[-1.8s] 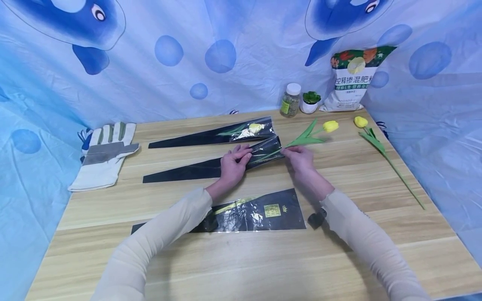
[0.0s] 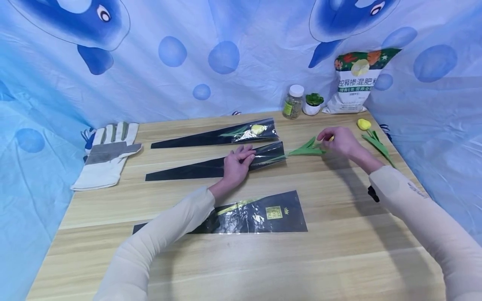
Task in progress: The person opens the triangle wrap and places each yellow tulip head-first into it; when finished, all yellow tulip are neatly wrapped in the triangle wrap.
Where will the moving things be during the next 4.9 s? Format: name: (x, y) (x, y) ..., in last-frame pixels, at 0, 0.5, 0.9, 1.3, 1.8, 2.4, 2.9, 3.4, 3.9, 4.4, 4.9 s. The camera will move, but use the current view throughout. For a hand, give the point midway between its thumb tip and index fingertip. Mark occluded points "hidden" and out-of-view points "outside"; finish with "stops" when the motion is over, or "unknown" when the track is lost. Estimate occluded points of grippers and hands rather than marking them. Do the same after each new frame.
yellow tulip with green stem: (288, 155) (288, 155) (288, 155) (287, 155) (285, 153) (283, 153) (268, 157) (258, 160) (254, 161) stops
right hand: (319, 141) (317, 142) (317, 143) (316, 144) (313, 144) (309, 144) (295, 148) (283, 153) (278, 155) (278, 156) (295, 155)

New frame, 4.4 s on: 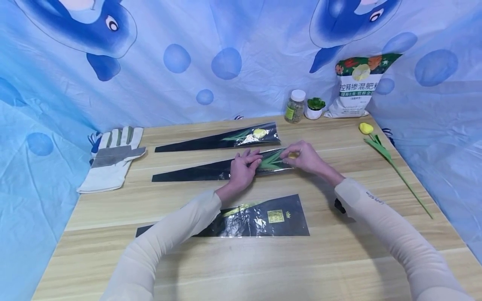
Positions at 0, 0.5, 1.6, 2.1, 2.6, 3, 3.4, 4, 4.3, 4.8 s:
yellow tulip with green stem: (255, 165) (255, 165) (237, 167) (233, 167) stops
right hand: (279, 160) (296, 158) (284, 158) (286, 156) (356, 158) (394, 165) stops

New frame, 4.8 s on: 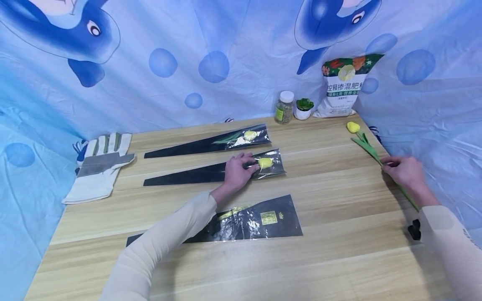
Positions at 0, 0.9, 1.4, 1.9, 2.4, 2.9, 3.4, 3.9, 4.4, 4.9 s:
yellow tulip with green stem: (380, 161) (380, 161) (380, 161) (380, 161) (379, 161) (380, 161) (378, 151) (376, 137) (369, 137) (356, 142)
left hand: (254, 164) (257, 174) (272, 213) (270, 212) (268, 209) (269, 209) (268, 208) (268, 206) (268, 204) (268, 202)

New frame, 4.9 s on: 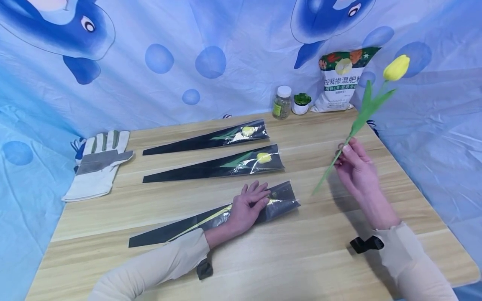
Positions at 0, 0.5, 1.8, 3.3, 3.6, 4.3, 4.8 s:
yellow tulip with green stem: (352, 135) (327, 146) (313, 154) (320, 152) (320, 153) (313, 163) (310, 167)
left hand: (266, 197) (267, 194) (274, 210) (268, 194) (269, 192) (272, 191) (275, 190)
right hand: (344, 145) (321, 154) (310, 163) (313, 160) (311, 162) (306, 170) (302, 173)

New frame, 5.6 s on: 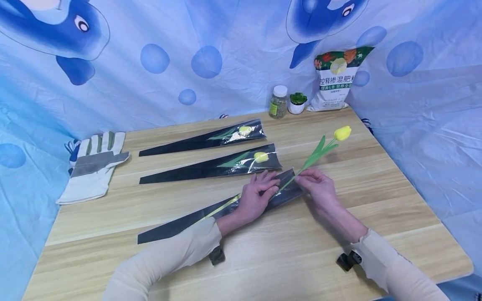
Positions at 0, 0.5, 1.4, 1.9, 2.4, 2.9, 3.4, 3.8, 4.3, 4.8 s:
yellow tulip with green stem: (302, 170) (299, 172) (300, 184) (301, 184) (300, 185) (299, 185) (298, 185) (295, 186) (288, 189) (281, 193)
right hand: (294, 177) (292, 181) (315, 174) (328, 166) (325, 169) (325, 171) (324, 171) (321, 173) (316, 175) (309, 181)

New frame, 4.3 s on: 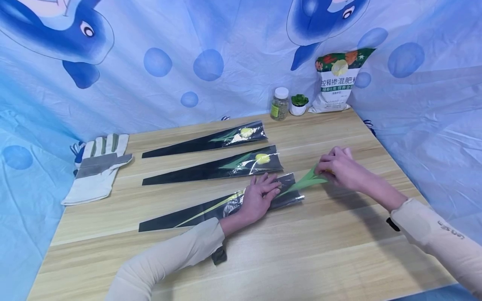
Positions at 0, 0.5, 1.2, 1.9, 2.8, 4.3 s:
yellow tulip with green stem: (289, 191) (282, 194) (271, 197) (266, 199) (263, 200) (242, 206)
right hand: (317, 177) (310, 182) (300, 188) (298, 192) (309, 188) (289, 194)

